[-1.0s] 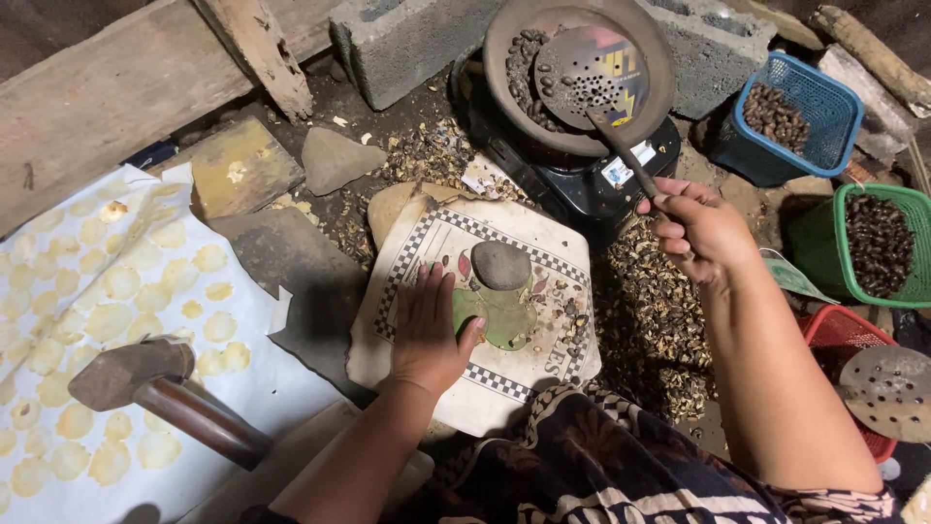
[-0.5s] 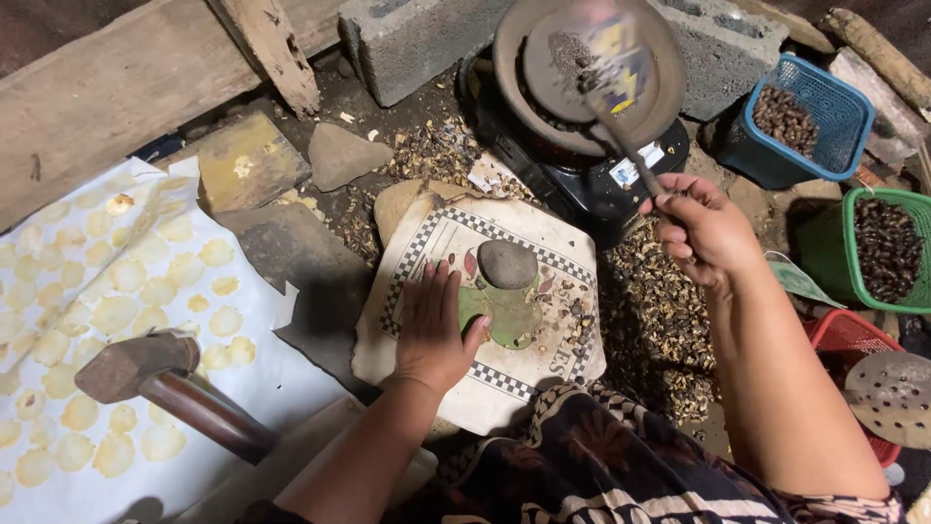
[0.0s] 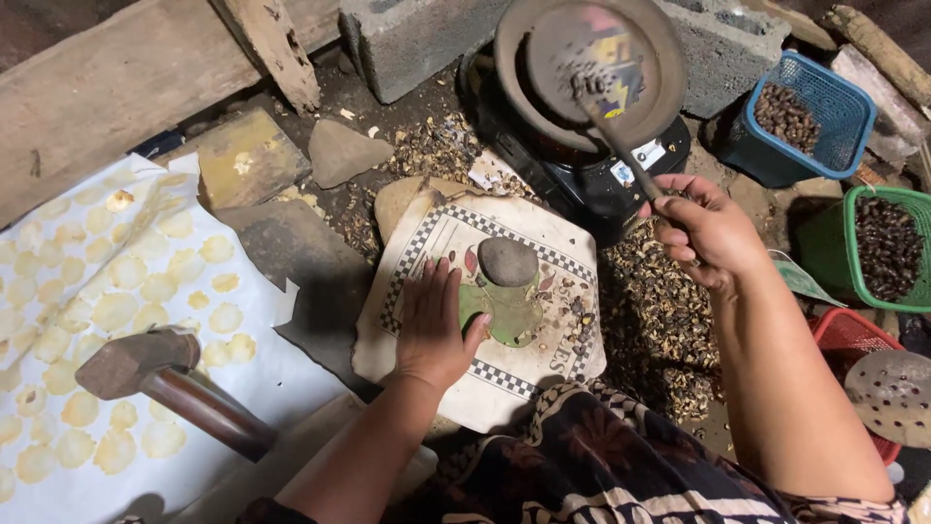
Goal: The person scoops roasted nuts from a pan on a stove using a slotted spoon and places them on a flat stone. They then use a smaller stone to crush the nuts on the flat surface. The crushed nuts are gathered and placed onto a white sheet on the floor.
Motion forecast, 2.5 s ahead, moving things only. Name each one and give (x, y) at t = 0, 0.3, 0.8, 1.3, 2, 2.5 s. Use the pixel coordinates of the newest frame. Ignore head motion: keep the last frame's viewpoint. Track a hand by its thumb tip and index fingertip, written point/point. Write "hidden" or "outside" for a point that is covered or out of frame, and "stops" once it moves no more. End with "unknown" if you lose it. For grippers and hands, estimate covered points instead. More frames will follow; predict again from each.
slotted metal spoon with wooden handle: (594, 96) (596, 101) (573, 142) (609, 124) (611, 157) (611, 157)
small round grey stone: (506, 261) (506, 261) (506, 261) (506, 261) (509, 263) (528, 287)
left hand: (489, 315)/(459, 274) (486, 320)/(473, 285) (482, 307)/(436, 260) (489, 298)/(463, 254) (480, 299)/(479, 285) (492, 309)/(486, 279)
right hand: (660, 203)/(656, 182) (673, 206)/(667, 188) (681, 256)/(672, 232) (683, 209)/(689, 184) (511, 291)/(504, 244) (526, 307)/(540, 277)

